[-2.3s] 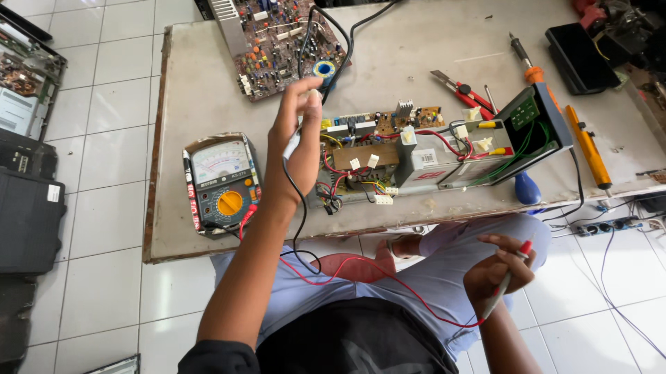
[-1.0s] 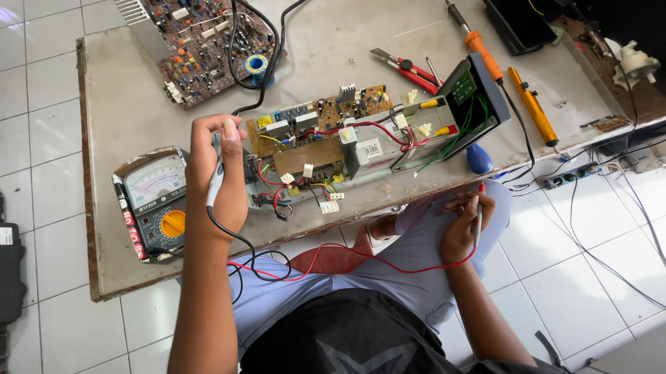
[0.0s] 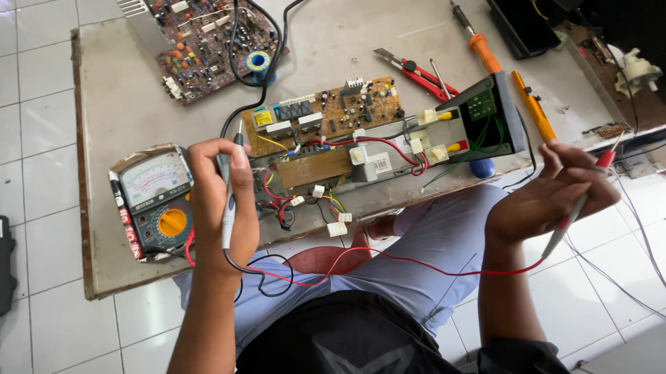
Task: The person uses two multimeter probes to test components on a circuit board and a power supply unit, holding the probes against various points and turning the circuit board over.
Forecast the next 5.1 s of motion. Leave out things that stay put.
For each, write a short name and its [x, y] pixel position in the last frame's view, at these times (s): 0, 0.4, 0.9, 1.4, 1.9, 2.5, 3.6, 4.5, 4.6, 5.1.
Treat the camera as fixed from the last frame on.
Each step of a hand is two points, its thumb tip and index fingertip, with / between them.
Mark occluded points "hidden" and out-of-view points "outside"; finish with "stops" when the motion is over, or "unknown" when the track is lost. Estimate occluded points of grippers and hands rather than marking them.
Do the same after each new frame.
open power supply unit: [377, 158] [384, 162] [387, 163] [387, 164] [386, 162] [387, 168] [391, 166] [395, 174] [395, 174] [390, 165]
black-tipped multimeter probe: [230, 197] [238, 218] [239, 226] [242, 226] [241, 225] [241, 221] [249, 241] [257, 269] [258, 272] [252, 251]
red-tipped multimeter probe: [579, 205] [544, 167] [542, 178] [542, 179] [569, 190] [575, 157] [557, 200] [555, 230] [554, 234] [551, 214]
left hand: [235, 159]/[234, 158] [239, 183]/[242, 173] [245, 194]/[247, 184] [247, 197]/[246, 185] [247, 195]/[242, 185] [245, 191]/[238, 182] [251, 220]/[255, 204] [262, 253]/[264, 241] [266, 259]/[265, 247] [259, 225]/[260, 213]
right hand: [586, 188]/[575, 186] [532, 153]/[530, 143] [530, 162]/[531, 159] [531, 164]/[533, 160] [584, 176]/[557, 138] [561, 142]/[541, 133] [568, 196]/[558, 171] [574, 229]/[558, 209] [572, 234]/[558, 215] [570, 213]/[554, 194]

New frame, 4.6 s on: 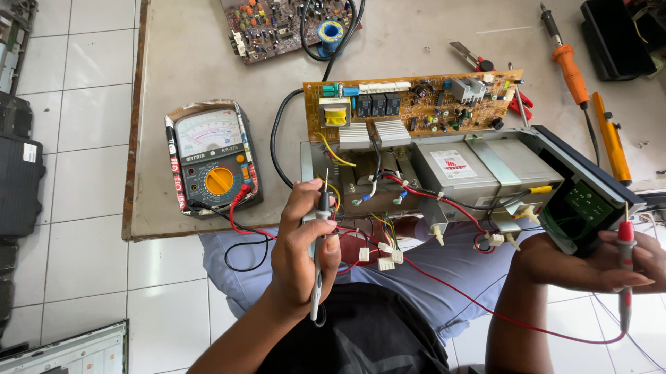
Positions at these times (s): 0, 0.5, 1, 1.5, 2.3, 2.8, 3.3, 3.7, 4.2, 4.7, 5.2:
open power supply unit: [456, 179] [458, 168] [438, 141] [435, 144] [457, 126] [434, 100] [413, 100] [405, 100] [391, 82] [392, 74] [378, 89]
narrow tan circuit board: [411, 106] [402, 100] [390, 102] [392, 101] [493, 107] [473, 120] [431, 125] stops
black-tipped multimeter probe: [318, 251] [318, 229] [282, 124] [296, 132] outside [399, 21] [434, 211] [393, 206] [363, 191] [360, 163] [329, 191]
red-tipped multimeter probe: [625, 275] [635, 255] [658, 148] [647, 125] [588, 250] [469, 252] [580, 235] [586, 211] [574, 79] [604, 76] [633, 121]
blue-handled screwdriver: [521, 112] [521, 112] [521, 112] [521, 112] [521, 112] [521, 112] [570, 176] [557, 161] [520, 62] stops
orange soldering iron: [564, 55] [564, 55] [564, 55] [564, 55] [564, 55] [564, 55] [564, 55] [564, 55] [564, 55] [582, 48] [609, 74]
thin white plastic strip: [505, 30] [505, 30] [505, 30] [505, 30] hidden hidden hidden hidden hidden hidden [599, 21]
left hand: [328, 240]/[329, 228] [329, 205]/[332, 193] [320, 82]/[317, 93] [289, 106]/[302, 88] outside outside [456, 188]/[447, 171] [410, 197]/[411, 168] [365, 174]/[380, 152] [357, 180]/[375, 155] [338, 198]/[351, 193]
right hand: [650, 280]/[633, 257] [663, 258]/[641, 234] outside/[655, 124] [629, 87]/[602, 111] [602, 229]/[581, 225] [476, 240]/[466, 235] [557, 222]/[566, 233] [572, 183]/[582, 202] [556, 67]/[565, 78] [588, 70]/[592, 75] [626, 98]/[629, 114]

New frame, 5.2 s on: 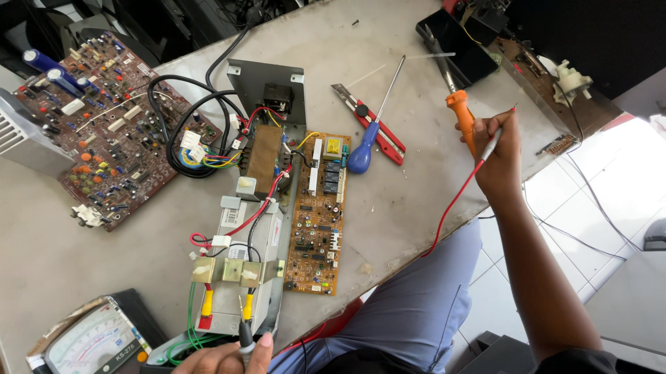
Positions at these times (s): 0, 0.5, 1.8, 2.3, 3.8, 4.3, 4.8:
open power supply unit: [253, 208] [250, 212] [241, 226] stops
black-tipped multimeter probe: [247, 348] [245, 353] [432, 204] [433, 204] [381, 281] [376, 283] [375, 286]
red-tipped multimeter probe: [495, 140] [506, 158] [561, 240] [559, 234] [489, 199] [495, 195] [494, 185]
orange soldering iron: [458, 102] [449, 123] [502, 196] [506, 188] [460, 164] [460, 162] [455, 153]
thin white plastic strip: [429, 56] [407, 82] [458, 133] [469, 115] [380, 158] stops
left hand: [262, 345]/[270, 339] [262, 346]/[268, 341] [449, 171]/[428, 115] [473, 180]/[472, 179] [399, 258]/[396, 233] [392, 257]/[390, 235] [392, 262]/[391, 240]
right hand: [481, 121]/[490, 135] [470, 140]/[496, 157] [530, 220]/[548, 238] [535, 216]/[548, 228] [461, 193]/[485, 201] [473, 181]/[487, 183] [461, 181]/[488, 185]

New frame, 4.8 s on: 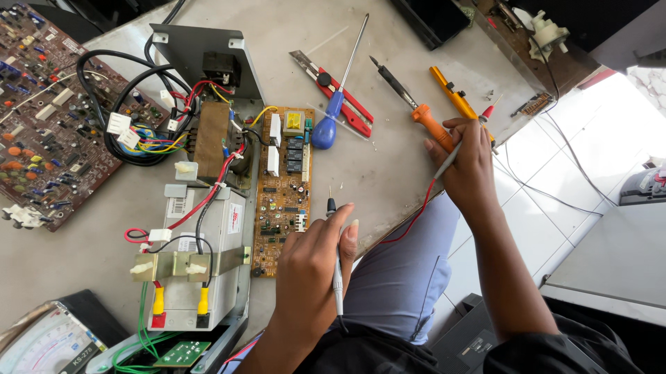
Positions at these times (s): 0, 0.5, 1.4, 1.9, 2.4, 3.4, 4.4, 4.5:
open power supply unit: [198, 208] [198, 208] [198, 208] [180, 209] [166, 215] [166, 242] [158, 206] [155, 209]
narrow tan circuit board: [283, 192] [283, 192] [283, 192] [283, 192] [283, 192] [264, 232] [248, 235] [248, 240]
black-tipped multimeter probe: [336, 258] [334, 278] [431, 267] [325, 153] [321, 123] [312, 181] [336, 242] [337, 247]
red-tipped multimeter probe: [461, 145] [498, 176] [439, 257] [346, 144] [343, 109] [330, 166] [354, 226] [356, 230]
blue-handled screwdriver: [340, 88] [340, 88] [340, 88] [333, 93] [314, 74] [320, 110] stops
red utility knife: [332, 91] [332, 91] [332, 91] [332, 91] [313, 85] [328, 92] stops
left hand: [352, 232]/[352, 209] [354, 247]/[343, 212] [285, 331]/outside [203, 336]/[31, 373] [164, 336]/outside outside [77, 305]/outside [76, 311]/outside
right hand: [428, 144]/[455, 146] [467, 155]/[480, 166] [414, 254]/[440, 256] [317, 155]/[336, 143] [357, 129]/[345, 109] [305, 176]/[327, 172] [328, 226]/[338, 215] [330, 231]/[356, 231]

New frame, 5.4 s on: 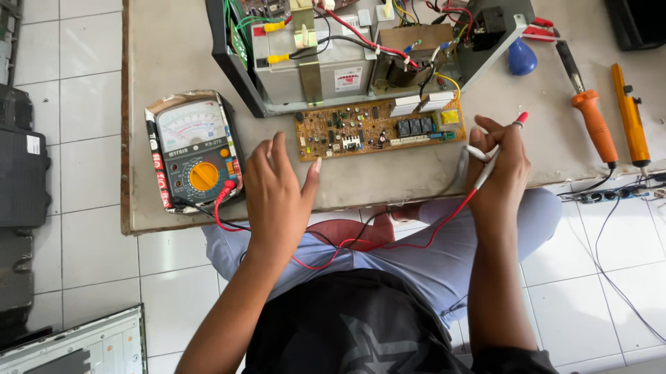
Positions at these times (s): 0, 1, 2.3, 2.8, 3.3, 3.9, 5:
narrow tan circuit board: [380, 127] [383, 110] [380, 124] [380, 124] [380, 124] [380, 124] [374, 126]
black-tipped multimeter probe: [481, 154] [522, 149] [541, 224] [347, 254] [304, 198] [312, 190] [304, 194]
red-tipped multimeter probe: [497, 154] [522, 149] [556, 197] [388, 228] [507, 132] [527, 117] [474, 151]
left hand: [319, 164]/[291, 133] [294, 119]/[288, 117] [304, 158]/[305, 145] [353, 272]/[360, 211] [322, 159]/[324, 147] [330, 157]/[323, 134] [315, 155]/[313, 137]
right hand: [487, 127]/[492, 154] [500, 123]/[516, 142] [558, 182]/[548, 189] [337, 268]/[363, 222] [511, 107]/[512, 104] [536, 99]/[510, 99] [452, 133]/[449, 148]

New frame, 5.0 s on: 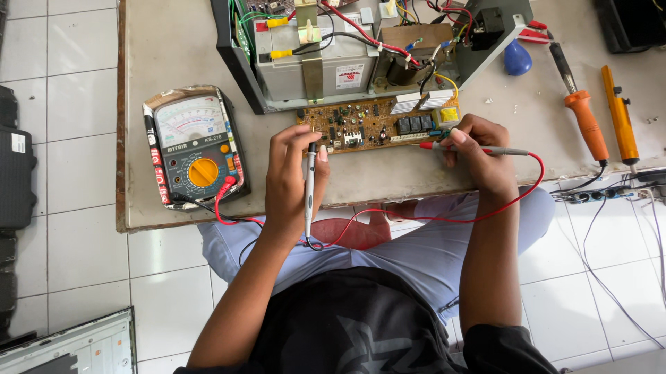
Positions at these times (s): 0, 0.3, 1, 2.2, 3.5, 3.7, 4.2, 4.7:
narrow tan circuit board: [379, 124] [379, 126] [377, 126] [380, 123] [383, 137] stops
black-tipped multimeter probe: [310, 190] [311, 191] [288, 137] [293, 183] [293, 228] [293, 228] [277, 230] [277, 229]
red-tipped multimeter probe: [475, 149] [474, 151] [462, 146] [531, 126] [500, 174] [497, 177] [494, 175] [506, 173]
left hand: [321, 151]/[319, 134] [322, 153]/[321, 135] [288, 91]/[278, 85] [297, 146]/[277, 122] [305, 190]/[291, 175] [303, 188]/[290, 174] [278, 187]/[274, 173] [279, 183]/[272, 167]
right hand: [453, 131]/[449, 146] [451, 135]/[446, 147] [436, 147]/[442, 132] [536, 108]/[520, 117] [464, 153]/[498, 167] [458, 157]/[496, 168] [458, 156]/[492, 165] [471, 148]/[504, 164]

